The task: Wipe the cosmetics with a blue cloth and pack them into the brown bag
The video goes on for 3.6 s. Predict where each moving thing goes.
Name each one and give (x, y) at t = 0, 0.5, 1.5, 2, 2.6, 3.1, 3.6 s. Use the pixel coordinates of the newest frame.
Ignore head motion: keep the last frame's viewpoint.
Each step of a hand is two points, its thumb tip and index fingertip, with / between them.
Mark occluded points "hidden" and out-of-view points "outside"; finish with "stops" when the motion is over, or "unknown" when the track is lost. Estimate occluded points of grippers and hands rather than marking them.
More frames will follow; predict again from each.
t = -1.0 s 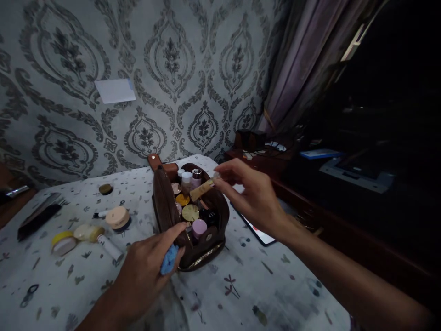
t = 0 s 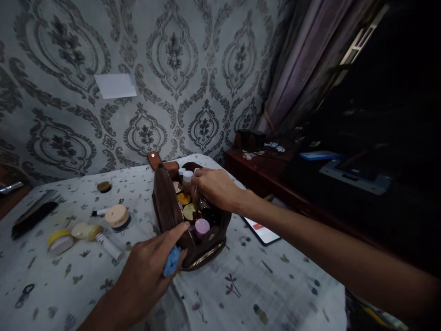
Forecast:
blue cloth: (172, 261) (171, 261) (169, 264) (170, 263) (170, 263) (159, 274) (101, 295)
left hand: (182, 249)/(191, 224) (182, 251)/(190, 224) (179, 255)/(190, 224) (180, 256)/(190, 223) (180, 256)/(189, 222) (173, 270)/(182, 233) (102, 270)/(96, 245)
right hand: (199, 187)/(195, 189) (197, 186)/(196, 188) (195, 184)/(194, 185) (197, 186)/(195, 188) (198, 187)/(195, 189) outside (144, 327)/(143, 315)

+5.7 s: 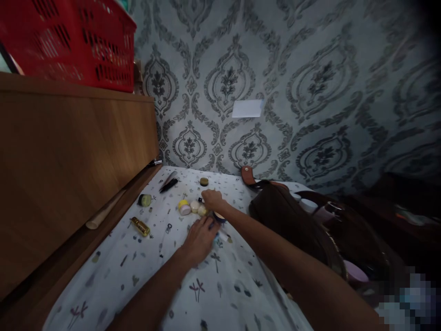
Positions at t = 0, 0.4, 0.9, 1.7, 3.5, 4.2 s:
blue cloth: (216, 241) (175, 193) (165, 205) (169, 225) hidden (220, 246)
metallic rose-gold tube: (167, 179) (167, 179) (166, 180) (183, 226) (221, 241) (232, 295)
black cosmetic tube: (170, 185) (170, 185) (171, 185) (201, 190) stops
left hand: (209, 232)/(221, 225) (173, 190)/(173, 187) (163, 188)/(165, 188) (172, 205)/(172, 203) unknown

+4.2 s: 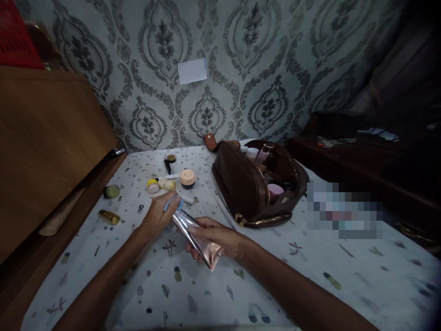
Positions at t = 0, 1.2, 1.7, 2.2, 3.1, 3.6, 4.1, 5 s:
blue cloth: (172, 204) (178, 196) (176, 221) (170, 212) (174, 208) (176, 207) (177, 204) (180, 198)
metallic rose-gold tube: (198, 239) (197, 234) (193, 242) (182, 226) (184, 233) (186, 232) (182, 227) (180, 228)
left hand: (180, 195)/(176, 209) (166, 198)/(168, 205) (175, 202)/(176, 213) (166, 196)/(164, 209) (154, 190)/(165, 198) (165, 195)/(169, 202) unknown
right hand: (189, 230)/(187, 234) (187, 226)/(186, 226) (183, 236)/(182, 238) (179, 246)/(180, 213) (185, 222)/(176, 232) (185, 221)/(178, 230) (183, 225)/(178, 223) (181, 230)/(183, 223)

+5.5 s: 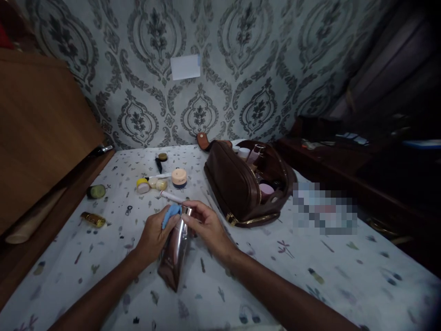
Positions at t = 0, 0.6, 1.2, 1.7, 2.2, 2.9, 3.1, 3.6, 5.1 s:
blue cloth: (171, 214) (173, 216) (143, 227) (140, 196) (169, 205) (179, 207) (170, 204) (175, 203) hidden
metallic rose-gold tube: (175, 248) (177, 238) (174, 213) (170, 213) (177, 213) (190, 213) (179, 212) (161, 208) (170, 198)
left hand: (178, 213)/(175, 223) (179, 215)/(177, 223) (156, 210)/(159, 209) (146, 193)/(142, 201) (164, 212)/(168, 208) (178, 222)/(182, 210) (169, 214)/(170, 206) (172, 217)/(176, 203) unknown
right hand: (181, 216)/(182, 204) (187, 208)/(187, 200) (195, 202)/(198, 195) (185, 213)/(186, 203) (182, 215)/(187, 208) (183, 219)/(183, 204) (183, 215)/(185, 206) (183, 213)/(185, 209) (187, 220)/(183, 211)

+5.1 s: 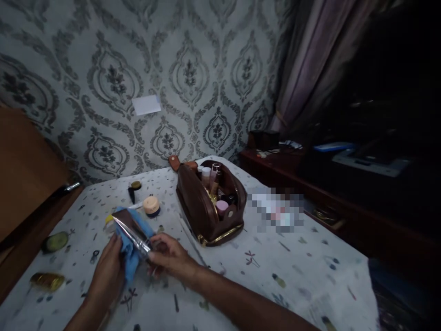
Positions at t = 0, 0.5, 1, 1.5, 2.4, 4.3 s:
blue cloth: hidden (139, 229) (174, 215) (202, 205) (206, 205) (134, 215)
metallic rose-gold tube: (132, 234) (151, 228) (224, 220) (266, 160) hidden (192, 174)
right hand: (146, 255)/(149, 244) (146, 256)/(152, 229) (231, 220)/(220, 217) (266, 159)/(253, 158) (202, 174)/(198, 170) unknown

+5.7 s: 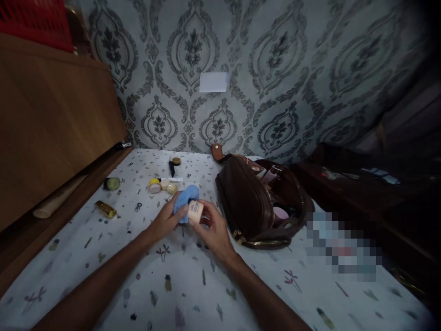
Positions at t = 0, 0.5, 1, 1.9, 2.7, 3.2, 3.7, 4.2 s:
blue cloth: (185, 200) (189, 208) (189, 200) (184, 199) (190, 202) (188, 199) (184, 198) (183, 199)
navy jar with peach lid: (195, 211) (196, 222) (196, 211) (189, 217) (200, 212) (195, 209) (190, 210) (190, 211)
left hand: (189, 205)/(193, 199) (193, 216)/(195, 204) (193, 205)/(194, 202) (185, 198)/(186, 207) (195, 210)/(194, 207) (194, 210)/(193, 202) (189, 204)/(189, 206) (186, 198)/(188, 209)
right hand: (190, 219)/(194, 203) (199, 205)/(190, 224) (198, 210)/(199, 210) (188, 227)/(191, 204) (206, 205)/(202, 206) (194, 214)/(202, 205) (195, 218)/(200, 202) (190, 222)/(197, 200)

